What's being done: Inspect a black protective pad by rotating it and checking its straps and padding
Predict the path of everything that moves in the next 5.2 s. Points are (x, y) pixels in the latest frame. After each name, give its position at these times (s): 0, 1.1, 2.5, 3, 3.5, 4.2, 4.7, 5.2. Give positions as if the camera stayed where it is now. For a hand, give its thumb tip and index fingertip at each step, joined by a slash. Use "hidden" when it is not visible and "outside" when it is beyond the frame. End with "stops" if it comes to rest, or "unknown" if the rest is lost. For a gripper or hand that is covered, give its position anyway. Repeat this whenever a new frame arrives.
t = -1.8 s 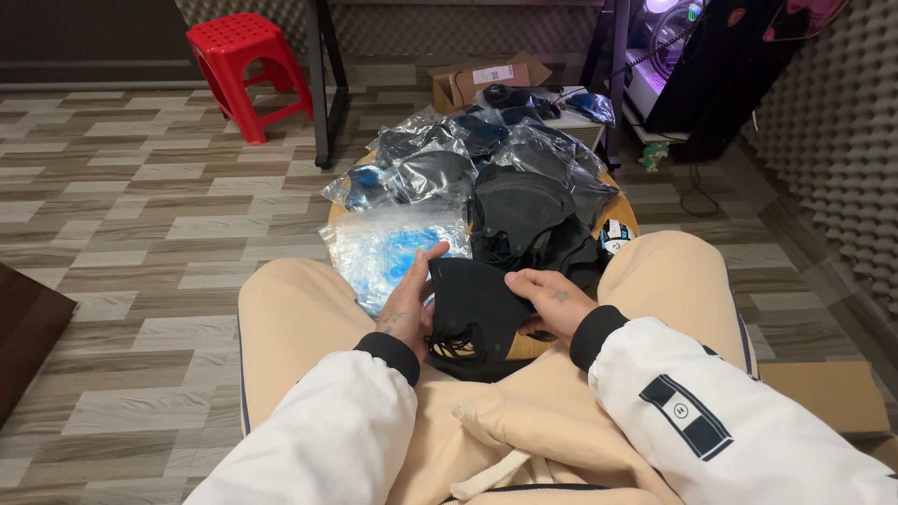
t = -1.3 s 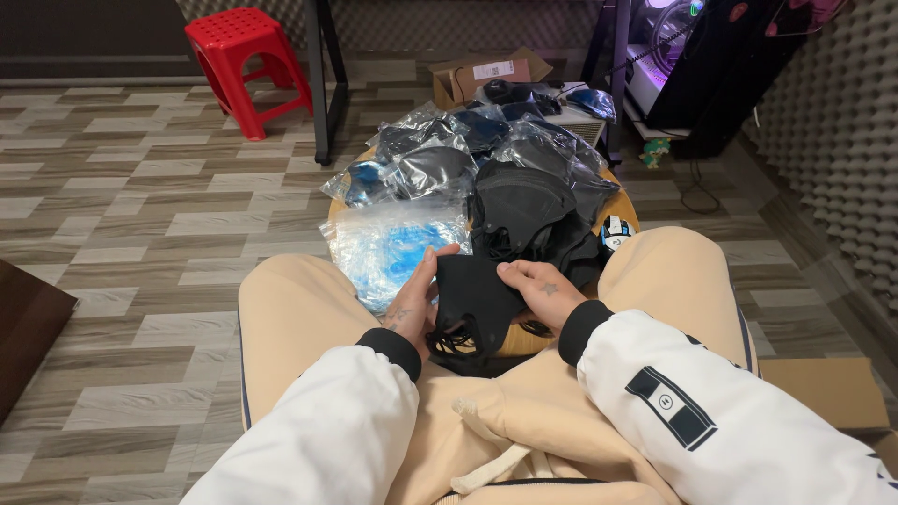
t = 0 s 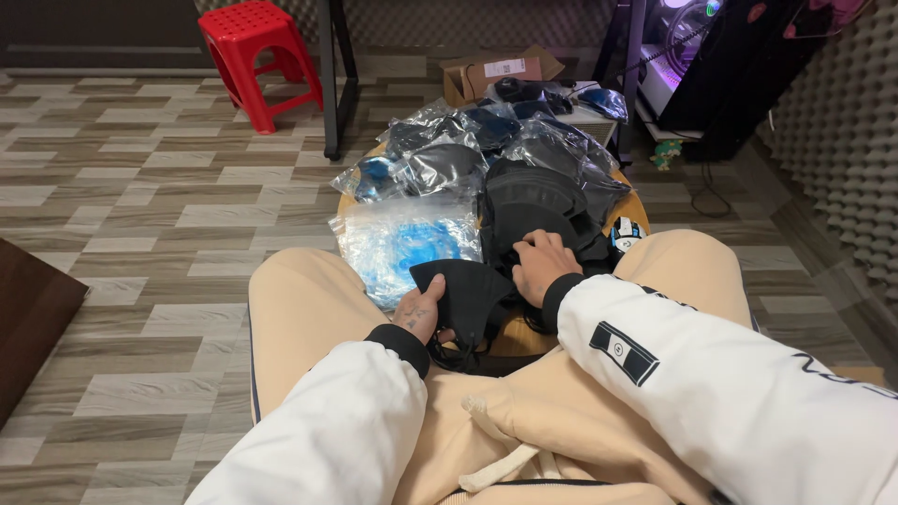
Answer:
black fabric mask: (533, 222) (544, 238) (483, 292) hidden hidden hidden hidden hidden
left hand: (441, 275)/(428, 288) (435, 273)/(422, 286) (465, 245)/(479, 262) (429, 243)/(456, 236) (467, 227)/(465, 262) (438, 269)/(427, 285) stops
right hand: (516, 269)/(519, 249) (570, 230)/(573, 209) (512, 272)/(513, 258) (513, 270)/(503, 276) (506, 271)/(498, 277) (527, 245)/(526, 232) (524, 251)/(526, 219) (536, 249)/(536, 233)

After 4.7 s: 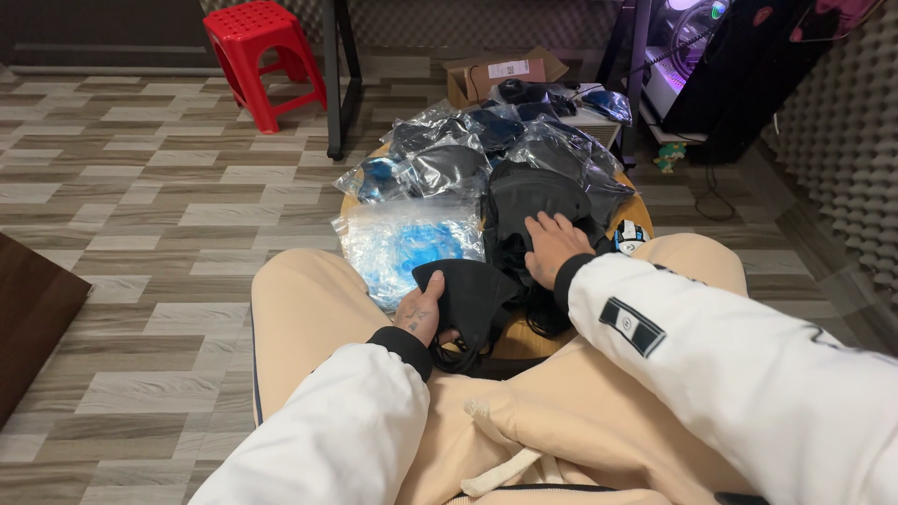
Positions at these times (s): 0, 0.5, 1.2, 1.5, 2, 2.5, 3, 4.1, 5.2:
stack of black masks: (469, 293) (468, 293) (456, 288) (446, 291) (471, 305) (482, 298) (480, 295) (468, 293) (469, 294)
black fabric mask: (537, 210) (539, 215) (550, 238) (500, 280) (484, 292) hidden hidden hidden hidden
left hand: (443, 270)/(430, 285) (445, 268)/(428, 286) (428, 262)/(420, 276) (436, 258)/(430, 271) (480, 264)/(471, 267) (485, 252)/(466, 271) (440, 242)/(470, 235) (443, 272)/(431, 285) (447, 271)/(430, 286)
right hand: (528, 253)/(529, 220) (540, 252)/(539, 235) (596, 226)/(589, 213) (540, 268)/(535, 255) (517, 271)/(525, 269) (510, 271)/(512, 273) (507, 270)/(497, 279) (527, 244)/(527, 222) (537, 244)/(533, 236)

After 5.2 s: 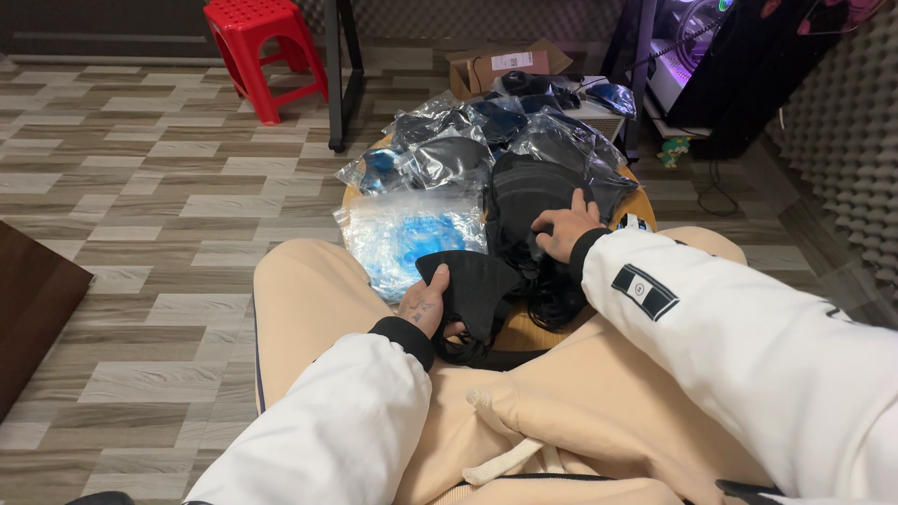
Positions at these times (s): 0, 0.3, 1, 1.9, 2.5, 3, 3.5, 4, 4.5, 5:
black fabric mask: (537, 205) (536, 210) (545, 206) (490, 281) hidden hidden hidden hidden hidden hidden
left hand: (449, 263)/(432, 278) (450, 264)/(436, 279) (438, 258)/(426, 274) (475, 253)/(458, 265) (431, 229)/(466, 228) (444, 231)/(480, 229) (465, 259)/(451, 275) (449, 258)/(436, 274) (454, 253)/(441, 268) (453, 252)/(440, 267)
right hand: (540, 237)/(535, 229) (557, 222)/(554, 224) (582, 208)/(582, 190) (527, 266)/(534, 268) (521, 267)/(519, 270) (509, 262)/(499, 274) (502, 255)/(501, 261) (537, 230)/(540, 213) (540, 248)/(545, 227) (559, 227)/(562, 221)

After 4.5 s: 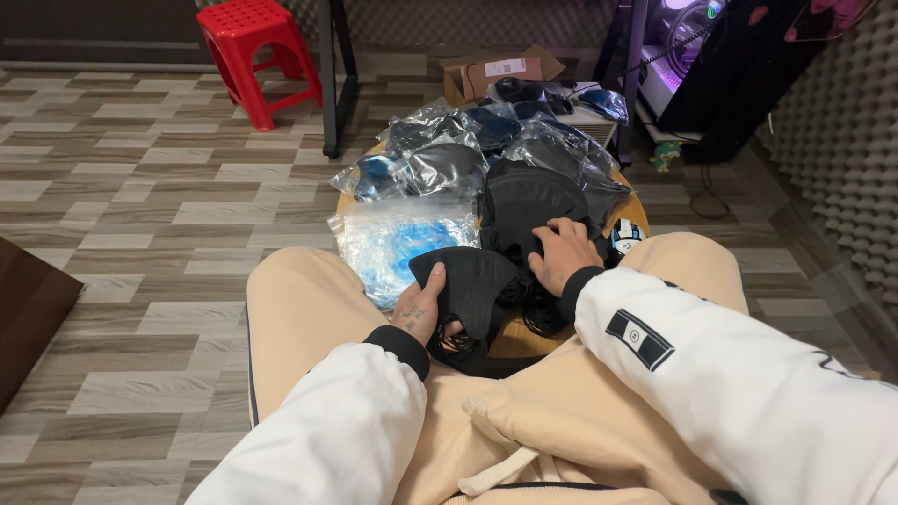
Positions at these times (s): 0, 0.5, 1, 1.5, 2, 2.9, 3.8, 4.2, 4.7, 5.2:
stack of black masks: (467, 285) (465, 285) (453, 279) (442, 263) (469, 296) (478, 299) (468, 291) stops
black fabric mask: (533, 208) (531, 216) (549, 228) (468, 301) (479, 289) hidden hidden hidden hidden hidden
black fabric mask: hidden hidden hidden hidden hidden hidden (533, 202) (533, 202) (533, 212) (525, 227)
left hand: (447, 260)/(435, 275) (446, 260)/(434, 274) (430, 257)/(420, 270) (447, 250)/(437, 262) (476, 248)/(470, 264) (442, 241)/(479, 240) (447, 268)/(434, 284) stops
right hand: (533, 254)/(538, 233) (552, 233)/(555, 226) (595, 219)/(594, 209) (505, 274)/(497, 265) (511, 269)/(519, 267) (505, 271)/(498, 289) (528, 230)/(529, 212) (529, 259)/(530, 228) (541, 252)/(536, 243) (554, 234)/(560, 228)

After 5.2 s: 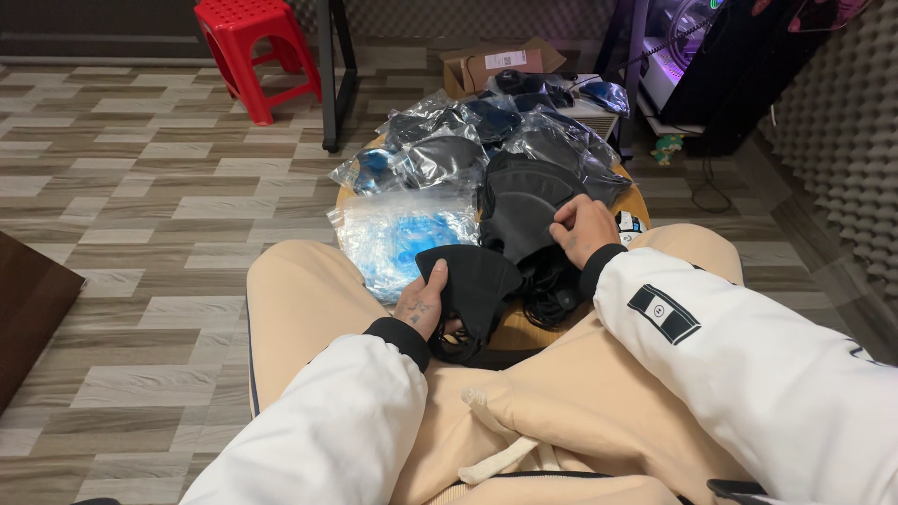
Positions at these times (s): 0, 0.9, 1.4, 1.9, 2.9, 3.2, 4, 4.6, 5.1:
stack of black masks: (470, 282) (446, 274) (469, 290) (478, 289) (485, 282) (473, 282) stops
black fabric mask: (526, 220) (508, 281) (480, 282) (483, 285) hidden hidden hidden hidden hidden
black fabric mask: hidden hidden hidden hidden hidden hidden (532, 197) (535, 205) (542, 214)
left hand: (447, 260)/(434, 272) (438, 251)/(426, 261) (469, 258)/(463, 255) (479, 238)/(467, 260) (479, 252)/(480, 273) (457, 265)/(450, 281) stops
right hand: (555, 227)/(561, 221) (549, 271)/(540, 265) (525, 264)/(528, 263) (518, 265)/(523, 256) (510, 251)/(509, 267) (520, 246)/(522, 253) (532, 236)/(536, 208) (555, 232)/(548, 223) (579, 214)/(582, 201)

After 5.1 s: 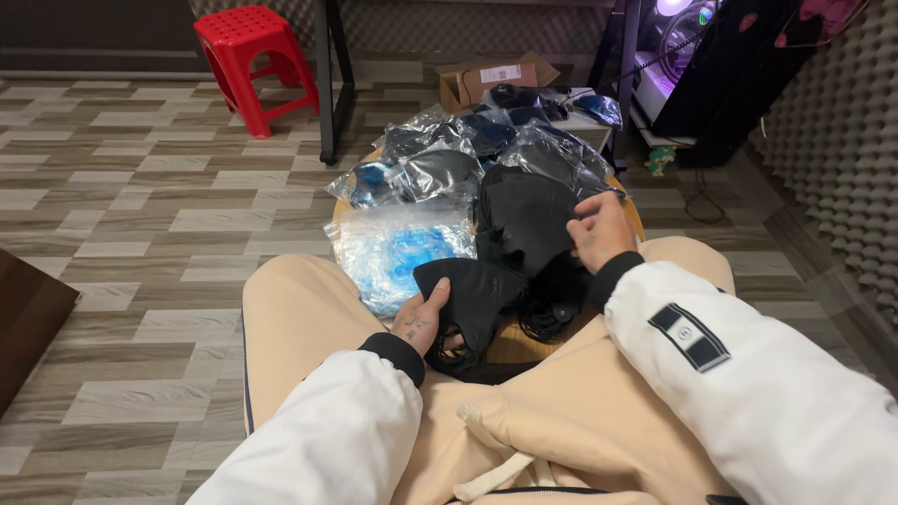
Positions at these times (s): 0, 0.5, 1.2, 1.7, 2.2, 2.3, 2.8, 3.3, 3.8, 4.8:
black fabric mask: (537, 227) (546, 270) (478, 298) (485, 304) hidden hidden hidden hidden hidden hidden
left hand: (453, 277)/(441, 292) (441, 274)/(424, 280) (473, 274)/(465, 272) (478, 262)/(470, 278) (437, 256)/(459, 251) (439, 252)/(462, 246) (476, 270)/(464, 278) (453, 268)/(429, 281) (456, 269)/(434, 278) (448, 274)/(427, 283)
right hand: (574, 228)/(577, 214) (579, 254)/(578, 245) (520, 272)/(523, 275) (511, 279)/(519, 273) (517, 274)/(511, 289) (517, 276)/(510, 290) (505, 267)/(503, 278) (522, 232)/(523, 219) (515, 261)/(526, 236) (546, 241)/(555, 236)

